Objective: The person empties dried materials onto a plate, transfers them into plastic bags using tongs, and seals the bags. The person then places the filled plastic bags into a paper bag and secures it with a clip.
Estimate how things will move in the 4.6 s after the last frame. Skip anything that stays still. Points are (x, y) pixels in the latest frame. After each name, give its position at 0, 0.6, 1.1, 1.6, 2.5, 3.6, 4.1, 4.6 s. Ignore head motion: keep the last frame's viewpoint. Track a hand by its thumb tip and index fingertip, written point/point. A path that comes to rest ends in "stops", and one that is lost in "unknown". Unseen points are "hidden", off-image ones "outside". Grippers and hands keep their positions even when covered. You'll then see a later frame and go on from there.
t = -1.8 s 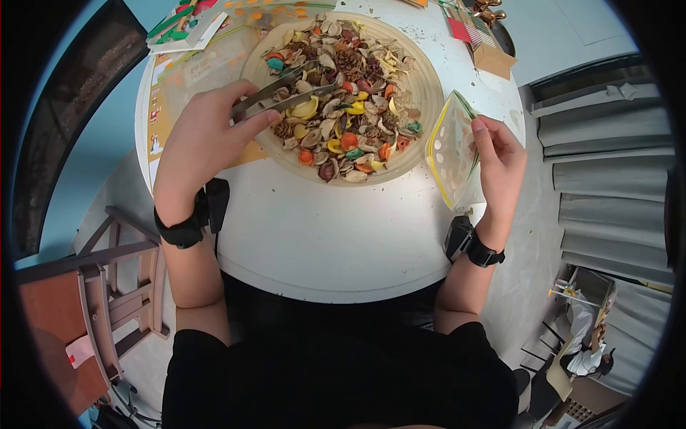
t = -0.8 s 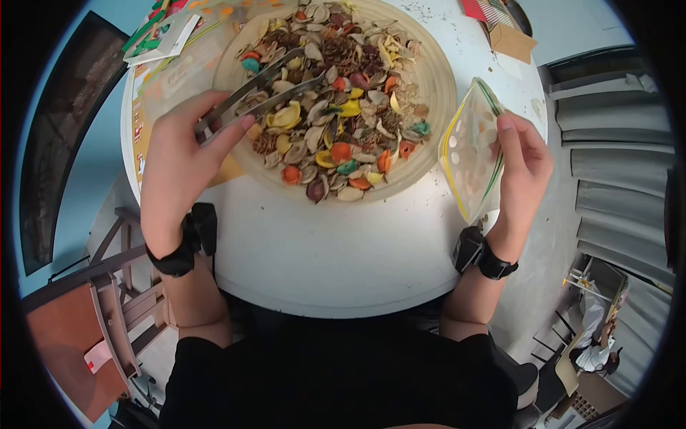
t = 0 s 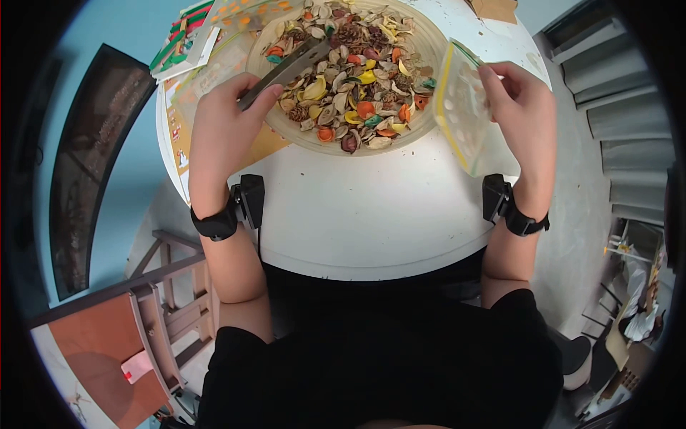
metal tongs: (284, 73) (357, 78) (310, 59) (325, 62) (292, 33) (364, 72) (336, 71) (339, 73)
white-dotted zip bag with yellow and green seal: (465, 105) (465, 93) (457, 93) (451, 95) (478, 81) (449, 93) (459, 87) (455, 88)
brown pine cone: (352, 35) (352, 35) (352, 35) (362, 39) (474, 96) (457, 103) (466, 101) hidden
left hand: (276, 88)/(260, 100) (344, 105)/(325, 101) (306, 79)/(285, 83) (322, 80)/(299, 77) (270, 77)/(254, 69) (351, 88)/(331, 91) (329, 88)/(305, 87) (331, 85)/(314, 88)
right hand: (486, 73)/(486, 73) (494, 61)/(487, 58) (484, 59)/(474, 57) (475, 60)/(467, 59) (510, 55)/(499, 54) (474, 54)/(466, 56) (487, 50)/(479, 50) (478, 52)/(471, 54)

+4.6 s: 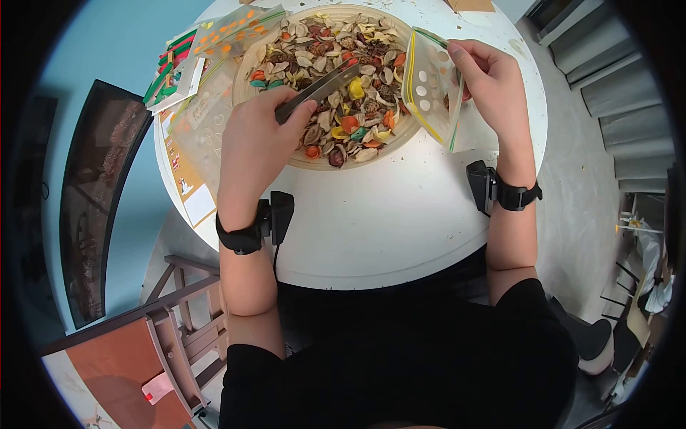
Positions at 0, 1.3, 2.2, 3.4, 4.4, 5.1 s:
metal tongs: (317, 90) (268, 102) (303, 82) (325, 91) (285, 102) (361, 90)
white-dotted zip bag with yellow and green seal: (434, 88) (434, 88) (449, 74) (432, 89) (437, 83) (427, 99)
teal dried petal: (274, 84) (281, 85) (454, 99) hidden hidden hidden
yellow dried petal: (302, 108) (302, 108) (302, 108) (382, 55) (443, 99) (437, 111)
left hand: (311, 103)/(297, 108) (265, 110)/(248, 118) (304, 103)/(286, 99) (315, 114)/(300, 114) (282, 114)/(264, 121) (356, 114)/(339, 115)
right hand: (451, 47)/(446, 50) (454, 48)/(445, 49) (474, 36)/(466, 40) (452, 47)/(443, 51) (459, 42)/(449, 45) (444, 50)/(435, 53)

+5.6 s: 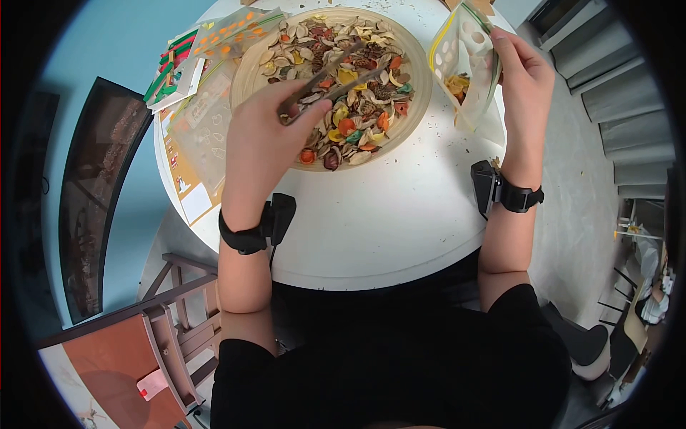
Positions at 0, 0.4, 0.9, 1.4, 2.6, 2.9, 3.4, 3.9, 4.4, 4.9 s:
metal tongs: (330, 85) (306, 102) (313, 89) (307, 102) (321, 96) (327, 102) (322, 95) (322, 104) (343, 86) (287, 156)
white-dotted zip bag with yellow and green seal: (465, 70) (444, 73) (426, 90) (426, 91) (444, 73) (441, 75) (438, 79) (435, 83) (427, 91) (438, 80)
yellow dried petal: (459, 85) (446, 94) hidden hidden hidden hidden hidden hidden hidden hidden
yellow dried petal: (346, 77) (346, 77) (343, 75) (339, 73) (443, 100) (442, 101) (440, 103) hidden hidden hidden
left hand: (324, 103)/(304, 90) (303, 113)/(284, 110) (305, 106)/(288, 111) (302, 118)/(282, 120) (315, 116)/(293, 103) (319, 121)/(298, 114) (314, 112)/(294, 119) (312, 118)/(293, 116) (333, 112)/(317, 111) (266, 185)/(255, 164)
right hand: (497, 35)/(488, 30) (471, 37)/(463, 37) (445, 46)/(438, 51) (447, 49)/(438, 50) (471, 37)/(462, 36) (467, 37)/(458, 37) (459, 39)/(450, 39) (456, 41)/(446, 41) (445, 47)/(436, 49) (463, 40)/(453, 39)

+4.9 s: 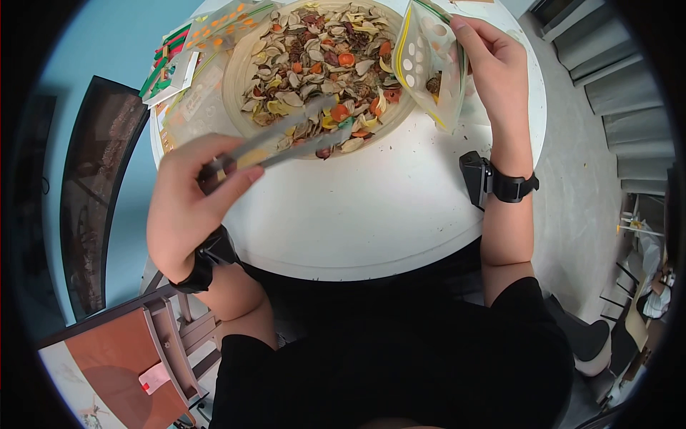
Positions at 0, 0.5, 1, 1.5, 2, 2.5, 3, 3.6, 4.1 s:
metal tongs: (274, 145) (262, 110) (247, 95) (276, 96) (335, 81) (323, 95) (310, 95) (300, 73) (304, 100)
white-dotted zip bag with yellow and green seal: (431, 64) (431, 63) (430, 65) (425, 68) (418, 74) (441, 59) (433, 62) (445, 55) (439, 60)
left hand: (254, 174)/(243, 154) (253, 139)/(238, 129) (243, 117)/(228, 117) (277, 107)/(259, 111) (330, 104)/(309, 104) (315, 113)/(293, 109) (301, 110)/(281, 115) (294, 99)/(277, 103) (295, 119)/(271, 120)
right hand: (455, 23)/(446, 23) (454, 24)/(445, 24) (451, 25)/(444, 24) (444, 27)/(435, 29) (434, 31)/(427, 35) (465, 21)/(455, 22) (458, 23)/(448, 28) (473, 20)/(460, 21) (464, 21)/(453, 24)

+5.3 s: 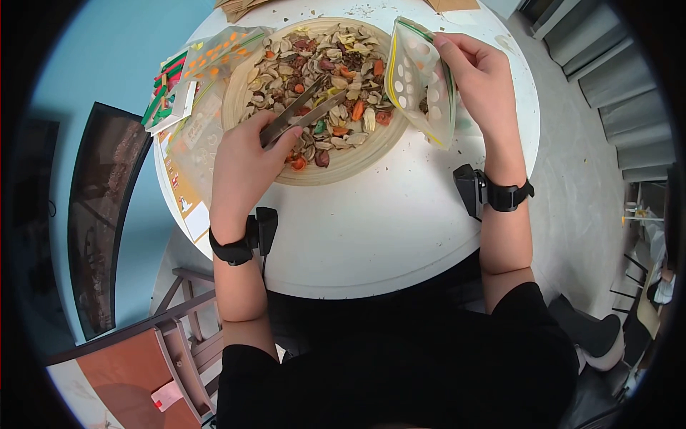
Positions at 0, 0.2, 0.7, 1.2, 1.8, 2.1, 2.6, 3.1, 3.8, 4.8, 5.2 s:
metal tongs: (302, 112) (302, 113) (300, 106) (334, 99) (306, 107) (317, 116) (308, 111) (360, 103) (246, 119) (307, 98) (288, 75)
white-dotted zip bag with yellow and green seal: (422, 82) (420, 83) (418, 85) (420, 83) (488, 146) (542, 91) (465, 102) (424, 96) (432, 84) (419, 91) (434, 80)
left hand: (297, 130)/(274, 128) (296, 132)/(275, 134) (294, 125)/(280, 131) (323, 124)/(304, 126) (303, 129)/(275, 126) (312, 134)/(284, 131) (302, 125)/(285, 129) (350, 131)/(333, 130) (244, 133)/(226, 147) (296, 124)/(284, 130) (286, 96)/(275, 104)
right hand: (440, 41)/(430, 44) (436, 42)/(426, 45) (434, 43)/(427, 47) (448, 44)/(437, 44) (504, 94)/(496, 79) (592, 76)/(589, 61) (484, 56)/(482, 50) (443, 42)/(438, 47) (460, 33)/(452, 36) (440, 45)/(436, 49) (464, 33)/(455, 36)

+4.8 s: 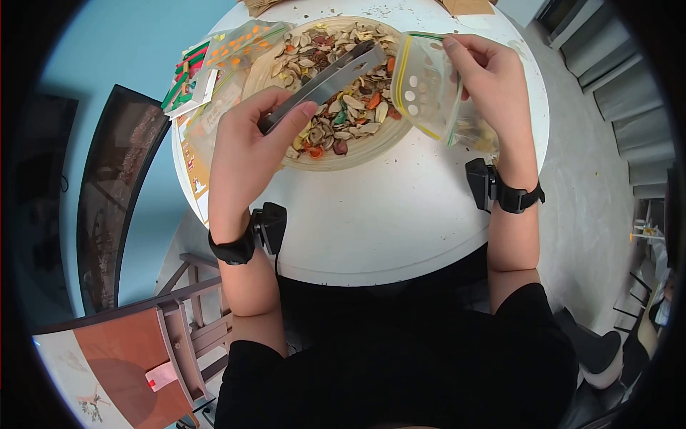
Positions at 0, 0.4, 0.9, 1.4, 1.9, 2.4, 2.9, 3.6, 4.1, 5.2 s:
metal tongs: (322, 87) (305, 66) (296, 85) (296, 90) (328, 79) (374, 88) (308, 84) (323, 94) (341, 75) (307, 95)
white-dotted zip bag with yellow and green seal: (428, 87) (443, 77) (439, 77) stops
left hand: (310, 110)/(299, 116) (302, 83)/(292, 91) (295, 101)/(276, 109) (293, 103)/(277, 113) (320, 98)/(304, 108) (367, 109)/(351, 114) (308, 101)/(286, 108) (319, 109)/(301, 116) (332, 101)/(318, 107) (303, 108)/(283, 117)
right hand: (447, 43)/(444, 48) (471, 33)/(464, 37) (465, 33)/(458, 39) (462, 35)/(455, 39) (454, 37)/(448, 44) (460, 36)/(452, 42) (467, 35)/(457, 40) (463, 35)/(455, 40) stops

